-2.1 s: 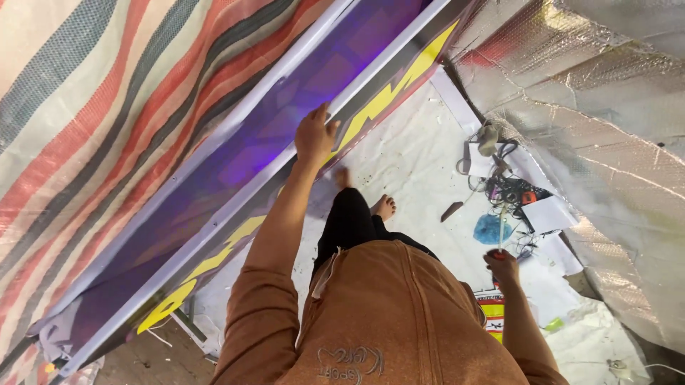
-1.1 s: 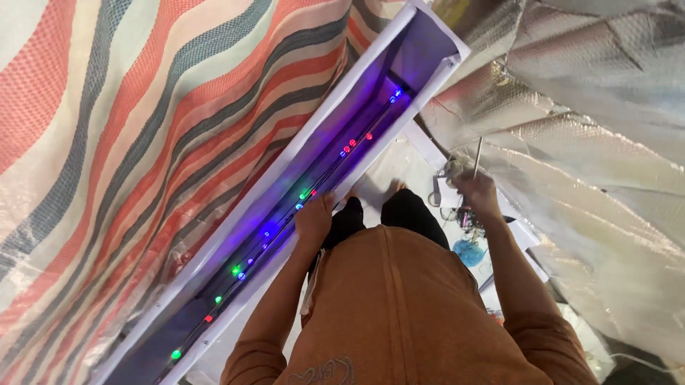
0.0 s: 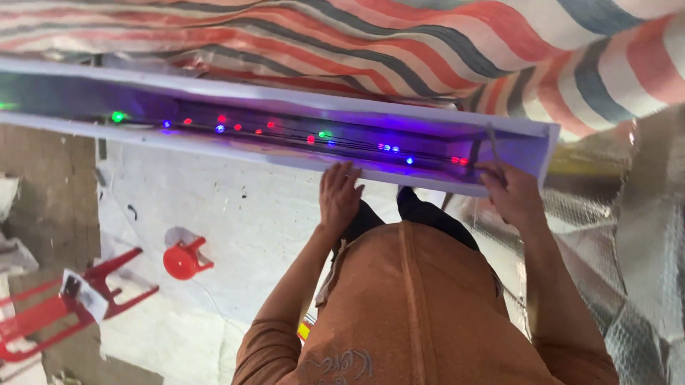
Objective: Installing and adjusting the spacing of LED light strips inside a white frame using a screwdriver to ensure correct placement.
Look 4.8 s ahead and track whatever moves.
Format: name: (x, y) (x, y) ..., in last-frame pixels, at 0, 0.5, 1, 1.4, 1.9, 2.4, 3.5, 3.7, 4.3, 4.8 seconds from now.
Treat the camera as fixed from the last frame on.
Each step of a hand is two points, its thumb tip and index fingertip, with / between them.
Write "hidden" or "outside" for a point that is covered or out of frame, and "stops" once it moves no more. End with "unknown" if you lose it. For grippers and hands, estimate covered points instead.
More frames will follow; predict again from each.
screwdriver with orange and dark blue handle: (500, 171) (487, 163) (477, 162) (463, 173) (343, 189) (322, 179) (311, 179) (321, 182) (324, 177) (333, 186)
left hand: (365, 183)/(362, 170) (375, 178)/(370, 165) (292, 174)/(281, 157) (289, 171)/(284, 159) (295, 171)/(289, 159) (297, 173)/(295, 161) (298, 173)/(296, 164) (298, 173)/(294, 165) (311, 178)/(307, 170) (316, 182)/(312, 169)
right hand: (482, 177)/(479, 168) (472, 174)/(466, 164) (462, 173)/(458, 163) (448, 184)/(446, 173) (340, 187)/(336, 174) (319, 177)/(314, 166) (307, 178)/(303, 164) (314, 182)/(311, 166) (315, 182)/(313, 167) (323, 181)/(324, 170)

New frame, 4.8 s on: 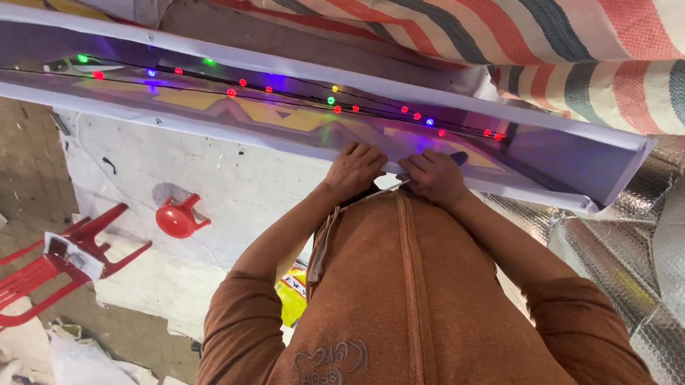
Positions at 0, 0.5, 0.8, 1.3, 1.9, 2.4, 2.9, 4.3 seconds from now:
screwdriver with orange and dark blue handle: (411, 180) (417, 168) (412, 151) (432, 180) (451, 196) (440, 183) (356, 184) (313, 167)
left hand: (385, 172)/(383, 158) (387, 171)/(383, 160) (390, 170)/(387, 157) (390, 171)/(390, 157) (418, 182)/(422, 169) (411, 182)/(412, 170) (327, 172)/(327, 162) (265, 182)/(251, 165)
right hand: (399, 173)/(401, 162) (396, 177)/(402, 162) (398, 155)/(405, 155) (423, 176)/(425, 164) (437, 185)/(443, 172) (431, 190)/(434, 173) (341, 178)/(344, 162) (300, 163)/(309, 149)

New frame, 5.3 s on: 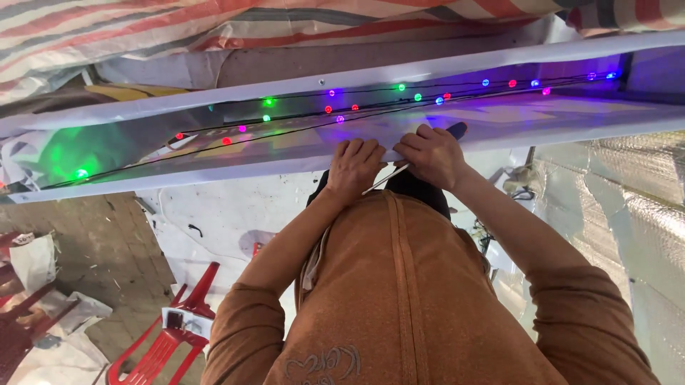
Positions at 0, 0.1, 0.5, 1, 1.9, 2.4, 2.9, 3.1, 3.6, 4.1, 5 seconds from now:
screwdriver with orange and dark blue handle: (411, 164) (408, 165) (397, 167) (362, 164) (340, 179) (340, 184) (349, 171) (334, 162) (323, 160) (338, 185) (349, 194)
left hand: (386, 161)/(382, 148) (374, 160)/(373, 146) (314, 169)/(311, 159) (333, 161)/(326, 149) (262, 194)/(256, 181) (309, 177)/(308, 166) (296, 176)/(293, 170) (295, 174)/(294, 170) (296, 174)/(295, 172) (295, 169)/(295, 165) (289, 141)/(287, 133)
right hand: (393, 157)/(400, 148) (393, 161)/(399, 149) (374, 160)/(378, 144) (343, 159)/(349, 147) (322, 166)/(324, 161) (321, 177)/(333, 162) (332, 174)/(339, 162) (321, 170)/(326, 162) (309, 170)/(319, 164) (316, 178)/(325, 170) (353, 184)/(353, 186)

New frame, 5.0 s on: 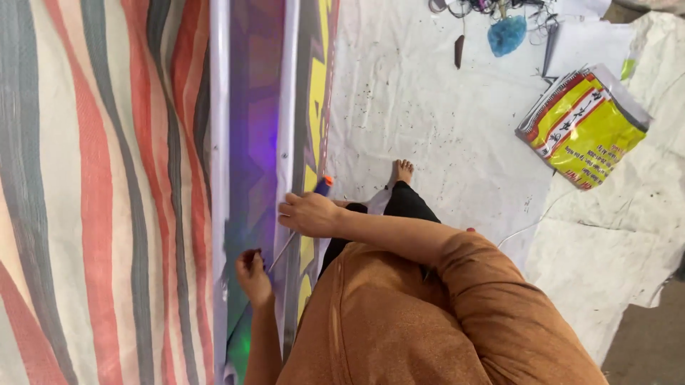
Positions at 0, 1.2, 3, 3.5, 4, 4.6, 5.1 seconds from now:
screwdriver with orange and dark blue handle: (301, 224) (541, 158) hidden (525, 54) (517, 39) (513, 46) (524, 36)
small purple lighter: hidden hidden hidden (524, 53) (522, 39) (518, 41) (528, 32)
left hand: (257, 251)/(253, 250) (461, 181)/(457, 181) (450, 119)/(450, 120) (448, 94)/(446, 98) (471, 106)/(468, 107) (463, 97)/(461, 96) (466, 97)/(463, 97)
right hand: (292, 219)/(294, 219) (536, 157)/(531, 160) unknown

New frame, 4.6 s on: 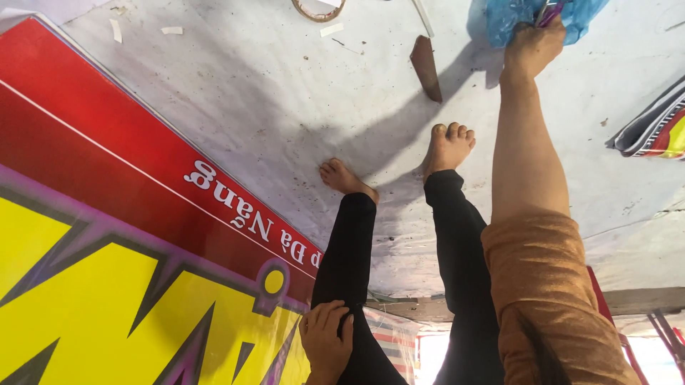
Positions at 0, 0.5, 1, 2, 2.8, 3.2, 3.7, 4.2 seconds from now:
screwdriver with orange and dark blue handle: (530, 29) (567, 67) (398, 352) outside outside outside outside outside
small purple lighter: (550, 15) (586, 58) (382, 342) outside outside outside outside outside
left hand: (351, 318)/(347, 311) (358, 318)/(353, 311) (354, 371)/(364, 345) outside outside outside outside outside
right hand: (530, 26)/(534, 19) (554, 46)/(558, 45) (374, 353)/(369, 353) outside outside outside outside outside

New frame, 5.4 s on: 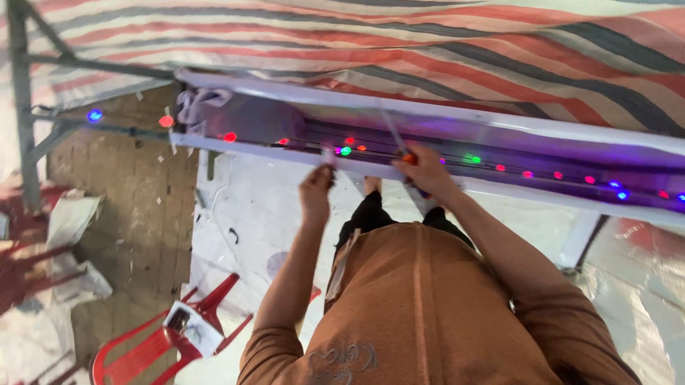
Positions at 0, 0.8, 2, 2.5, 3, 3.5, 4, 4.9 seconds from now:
screwdriver with orange and dark blue handle: (407, 156) (415, 178) (517, 305) outside outside outside outside outside
small purple lighter: (327, 159) (160, 127) hidden hidden hidden hidden hidden hidden
left hand: (325, 172)/(327, 167) (169, 141)/(170, 135) (495, 208)/(503, 207) (625, 327)/(628, 329) outside outside outside outside
right hand: (392, 168)/(399, 160) (402, 183)/(404, 174) (508, 318)/(526, 291) outside outside outside outside outside

